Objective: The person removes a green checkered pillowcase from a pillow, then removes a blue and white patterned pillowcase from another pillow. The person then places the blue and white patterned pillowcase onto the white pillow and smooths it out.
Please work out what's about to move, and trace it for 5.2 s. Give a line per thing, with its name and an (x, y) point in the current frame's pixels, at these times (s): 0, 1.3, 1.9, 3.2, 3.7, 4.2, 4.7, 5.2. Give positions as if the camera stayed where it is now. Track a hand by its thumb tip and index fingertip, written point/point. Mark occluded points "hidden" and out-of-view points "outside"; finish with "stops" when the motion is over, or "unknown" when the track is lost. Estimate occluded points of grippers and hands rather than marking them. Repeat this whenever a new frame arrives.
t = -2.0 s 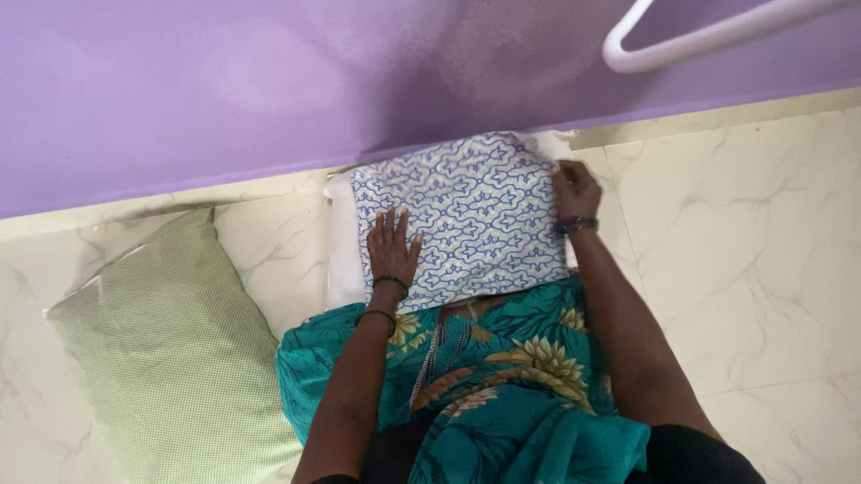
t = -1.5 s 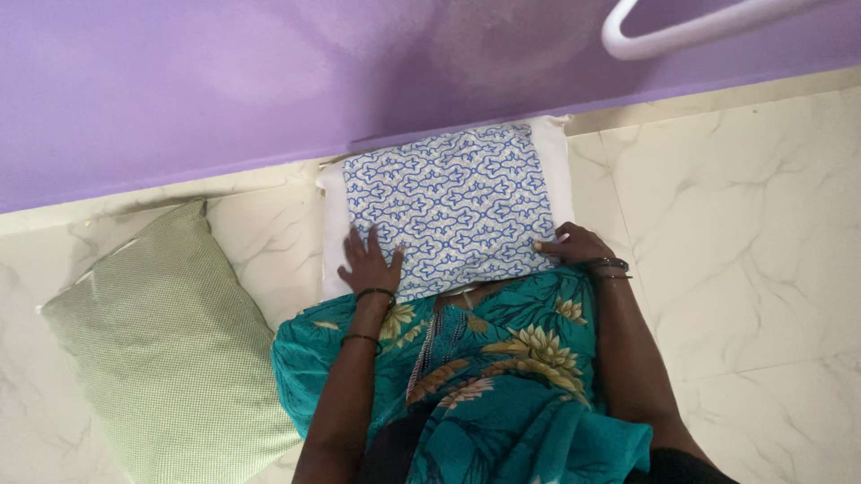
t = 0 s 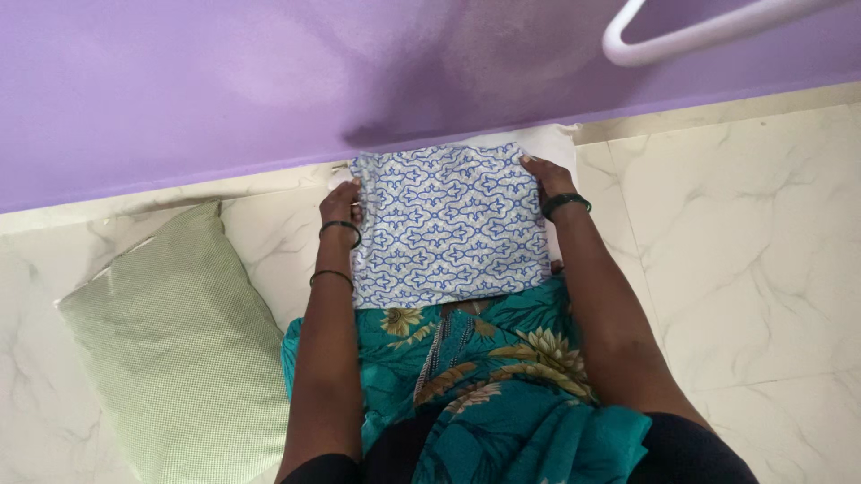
blue and white patterned pillowcase: (451, 226) (455, 227) (461, 244) (487, 274) (502, 261) (464, 196) (457, 225) (457, 225)
left hand: (357, 185)/(345, 186) (353, 208)/(348, 160) (334, 249)/(364, 218) (356, 297)/(368, 277) (320, 263)/(314, 254) (322, 124)/(301, 107) (438, 216)/(425, 193) (393, 234)/(379, 210)
right hand: (524, 159)/(523, 162) (549, 201)/(559, 140) (566, 230)/(563, 199) (616, 228)/(624, 210) (673, 222)/(691, 222) (610, 94)/(621, 84) (429, 228)/(442, 195) (493, 221)/(524, 195)

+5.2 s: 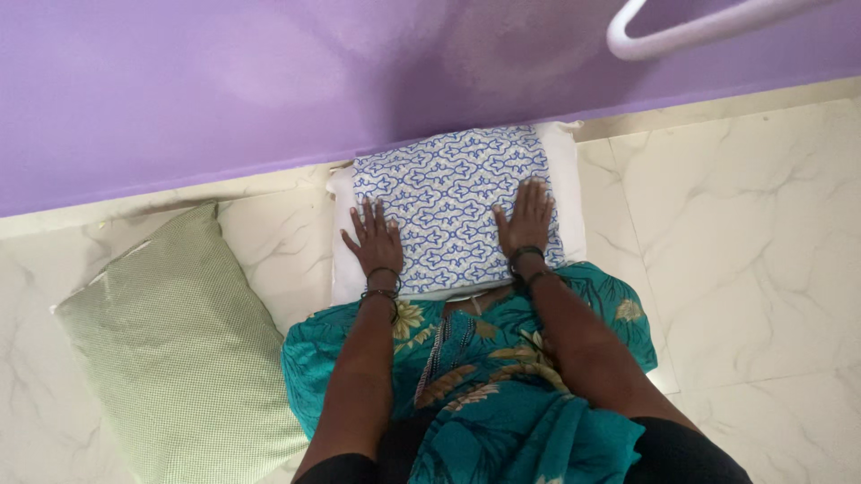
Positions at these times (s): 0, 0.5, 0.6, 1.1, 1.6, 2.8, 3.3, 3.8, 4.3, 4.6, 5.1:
left hand: (393, 222)/(378, 199) (381, 206)/(356, 188) (413, 192)/(395, 165) (407, 184)/(393, 160) (349, 218)/(333, 219) (414, 249)/(371, 224) (408, 255)/(369, 225) (409, 213)/(375, 190) (453, 229)/(427, 202) (453, 226)/(427, 198) (329, 261)/(327, 271)
right hand: (492, 208)/(523, 181) (513, 179)/(541, 158) (467, 179)/(477, 150) (478, 166)/(500, 137) (559, 180)/(585, 189) (530, 219)/(568, 201) (516, 219)/(564, 194) (531, 186)/(565, 157) (483, 224)/(501, 189) (481, 221)/(499, 187) (595, 203)/(603, 219)

